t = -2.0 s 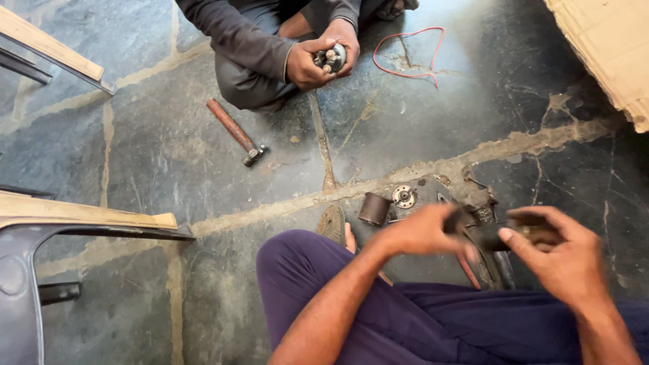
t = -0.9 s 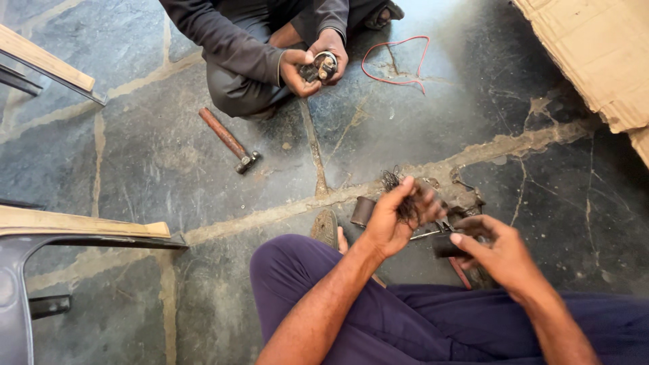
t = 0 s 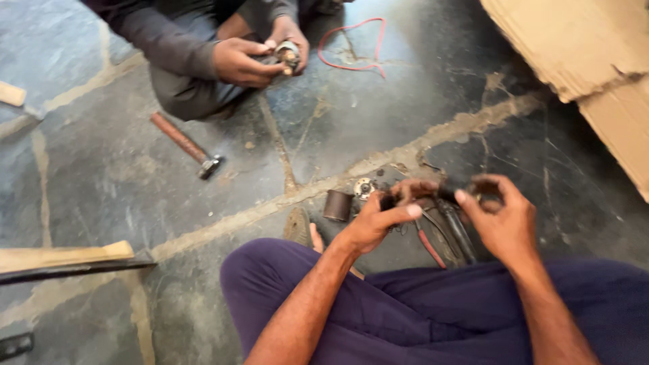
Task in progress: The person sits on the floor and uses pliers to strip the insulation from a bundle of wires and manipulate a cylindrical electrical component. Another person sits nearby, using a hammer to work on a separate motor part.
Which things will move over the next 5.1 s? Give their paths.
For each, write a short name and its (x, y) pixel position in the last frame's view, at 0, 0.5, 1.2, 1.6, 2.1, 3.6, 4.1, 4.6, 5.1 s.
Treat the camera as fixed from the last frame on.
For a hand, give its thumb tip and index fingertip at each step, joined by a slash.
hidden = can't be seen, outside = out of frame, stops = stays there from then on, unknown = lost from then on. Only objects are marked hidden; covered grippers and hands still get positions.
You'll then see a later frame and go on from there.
black cylindrical coil spool: (455, 195) (461, 209) (427, 206) (428, 236) (478, 183) (453, 190) (478, 192) (465, 190) (460, 194)
tangled bundle of thin dark wire: (388, 202) (409, 202) (377, 186) (339, 166) (430, 235) (359, 171) (361, 187) (378, 224) (337, 180)
left hand: (413, 210)/(404, 209) (435, 229)/(418, 198) (393, 171)/(392, 181) (354, 152)/(354, 168) (451, 248)/(445, 242) (394, 178)/(383, 177) (374, 176)/(388, 188) (394, 242)/(394, 228) (322, 149)/(331, 158)
right hand: (463, 196)/(471, 183) (465, 213)/(477, 182) (438, 211)/(446, 188) (432, 242)/(431, 214) (489, 185)/(507, 158) (462, 212)/(466, 171) (495, 203)/(480, 179) (461, 207)/(474, 175) (472, 198)/(467, 167)

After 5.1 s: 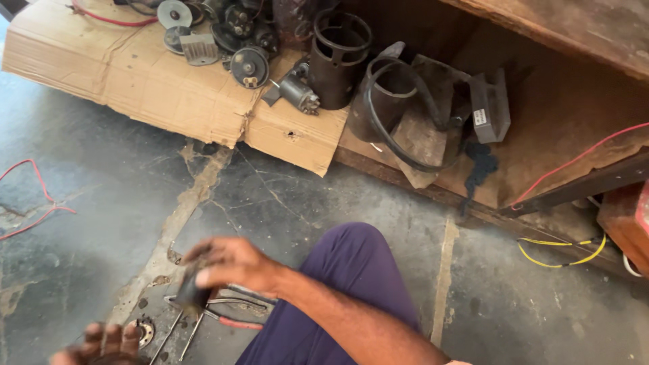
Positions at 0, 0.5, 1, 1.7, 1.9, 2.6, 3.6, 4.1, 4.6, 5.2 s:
black cylindrical coil spool: (195, 288) (188, 279) (212, 293) (192, 297) (202, 313) (198, 338) (210, 325) (214, 292) (225, 285) (216, 283)
tangled bundle of thin dark wire: (112, 360) (189, 324) (119, 359) (178, 334) (190, 331) outside outside (99, 364) (196, 339) (128, 362)
left hand: (59, 351)/(78, 350) (210, 320)/(188, 324) (151, 338)/(148, 338) (211, 335)/(181, 317) (213, 329)/(191, 328) (85, 363)/(107, 362) (121, 354)/(127, 349) (113, 336)/(115, 349) (211, 347)/(192, 334) (145, 340)/(155, 340)
right hand: (202, 285)/(186, 262) (197, 282)/(198, 241) (212, 280)/(192, 253) (202, 297)/(196, 255) (205, 300)/(194, 262) (200, 328)/(192, 288) (212, 314)/(194, 283) (214, 275)/(195, 266) (227, 267)/(211, 244) (219, 267)/(214, 243)

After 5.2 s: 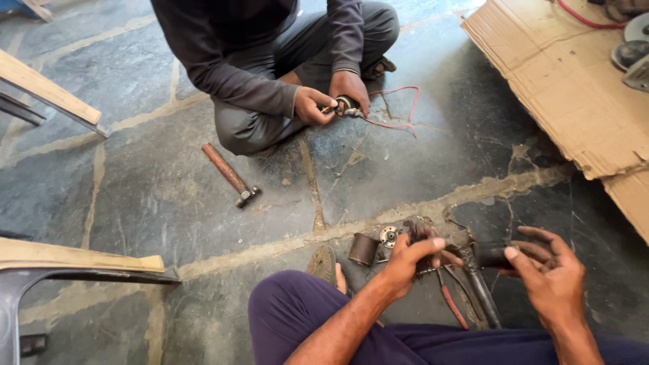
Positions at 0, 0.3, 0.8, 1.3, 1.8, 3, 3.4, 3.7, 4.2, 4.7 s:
black cylindrical coil spool: (492, 254) (485, 252) (475, 253) (477, 241) (462, 254) (436, 255) (445, 249) (471, 241) (515, 228) (553, 238)
tangled bundle of thin dark wire: (418, 238) (446, 258) (442, 255) (432, 240) (437, 247) (411, 241) (391, 217) (429, 244) (442, 272) (427, 274)
left hand: (440, 239)/(439, 244) (470, 297)/(448, 253) (461, 277)/(457, 267) (452, 253)/(451, 247) (460, 260)/(454, 250) (425, 232)/(427, 225) (417, 223)/(409, 215) (442, 261)/(442, 252) (453, 289)/(440, 287) (445, 255)/(436, 275)
right hand: (513, 248)/(522, 228) (505, 255)/(517, 232) (499, 253)/(513, 233) (500, 246)/(502, 233) (459, 255)/(449, 248) (427, 270)/(433, 244) (446, 255)/(461, 234) (474, 250)/(488, 229) (540, 231)/(522, 222) (587, 242)/(533, 235)

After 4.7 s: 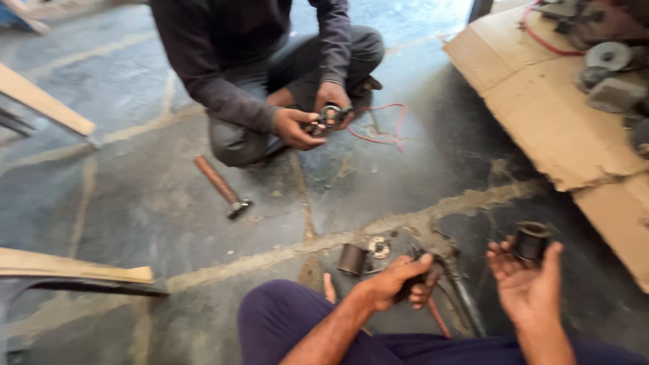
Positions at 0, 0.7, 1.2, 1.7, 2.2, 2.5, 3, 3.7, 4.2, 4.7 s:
black cylindrical coil spool: (530, 243) (467, 272) (459, 261) (448, 258) (453, 263) (455, 266) (459, 270) (427, 263) (432, 260) (437, 263)
tangled bundle of thin dark wire: (414, 280) (401, 249) (419, 245) (418, 241) (433, 258) (438, 260) (498, 260) (492, 246) (487, 252) (497, 251)
left hand: (429, 261)/(422, 281) (424, 255)/(406, 251) (433, 251)/(430, 250) (413, 233)/(416, 243) (426, 253)/(425, 248) (426, 247)/(427, 255) (416, 264)/(420, 238) (444, 274)/(435, 252) (451, 271)/(429, 252) (449, 271)/(441, 251)
right hand: (561, 246)/(512, 242) (453, 270)/(465, 256) (452, 269)/(464, 251) (437, 264)/(451, 248) (420, 289)/(433, 253) (424, 267)/(424, 253) (489, 262)/(479, 266) (460, 261)/(452, 243) (479, 262)/(468, 251) (498, 252)/(486, 250)

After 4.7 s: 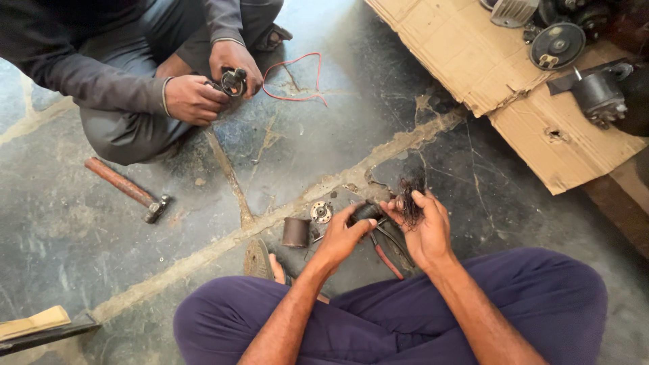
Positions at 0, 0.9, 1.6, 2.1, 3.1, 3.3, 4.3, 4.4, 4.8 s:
black cylindrical coil spool: (365, 213) (342, 205) (337, 206) (327, 199) (335, 206) (336, 206) (331, 203) stops
tangled bundle of thin dark wire: (411, 202) (336, 252) (351, 254) stops
red-handled pliers: (379, 238) (379, 238) (370, 228) (372, 216) (378, 215) (378, 216) (376, 212) (376, 212) (382, 219)
left hand: (375, 221)/(366, 200) (345, 201)/(335, 198) (340, 208)/(332, 195) (339, 207)/(324, 189) (338, 217)/(329, 191) (339, 218)/(330, 193) (341, 214)/(325, 189) (340, 215)/(327, 188) (346, 218)/(338, 187)
right hand: (417, 192)/(405, 192) (345, 266)/(344, 238) (373, 261)/(379, 231) (383, 235)/(390, 235) (399, 236)/(395, 221) (398, 237)/(404, 233) (393, 234)/(398, 226) (395, 232)/(400, 229) (390, 234)/(396, 251)

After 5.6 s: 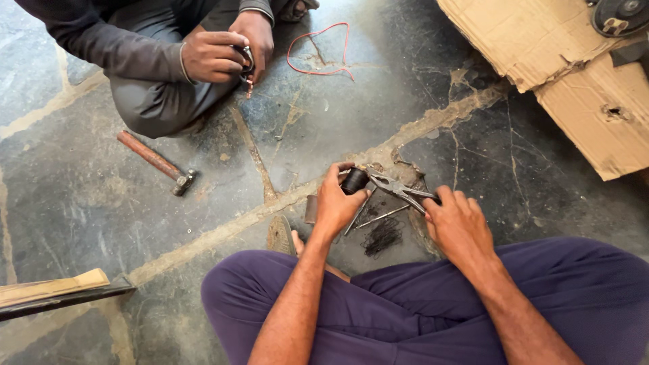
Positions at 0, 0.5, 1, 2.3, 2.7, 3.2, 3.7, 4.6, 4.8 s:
red-handled pliers: (406, 193) (402, 190) (400, 193) (389, 212) (387, 217) (397, 185) (402, 196) (402, 191) (403, 197)
left hand: (367, 192)/(350, 164) (365, 190)/(349, 163) (359, 192)/(350, 163) (353, 187)/(361, 169) (351, 182)/(368, 172) (340, 165)/(352, 163) (360, 176)/(361, 166) (365, 183)/(354, 158) (364, 192)/(356, 165)
right hand: (422, 216)/(424, 202) (415, 214)/(421, 191) (415, 217)/(419, 195) (401, 234)/(411, 261) (407, 240)/(410, 273) (408, 211)/(412, 187) (427, 223)/(426, 209) (413, 216)/(417, 194) (428, 224)/(429, 210)

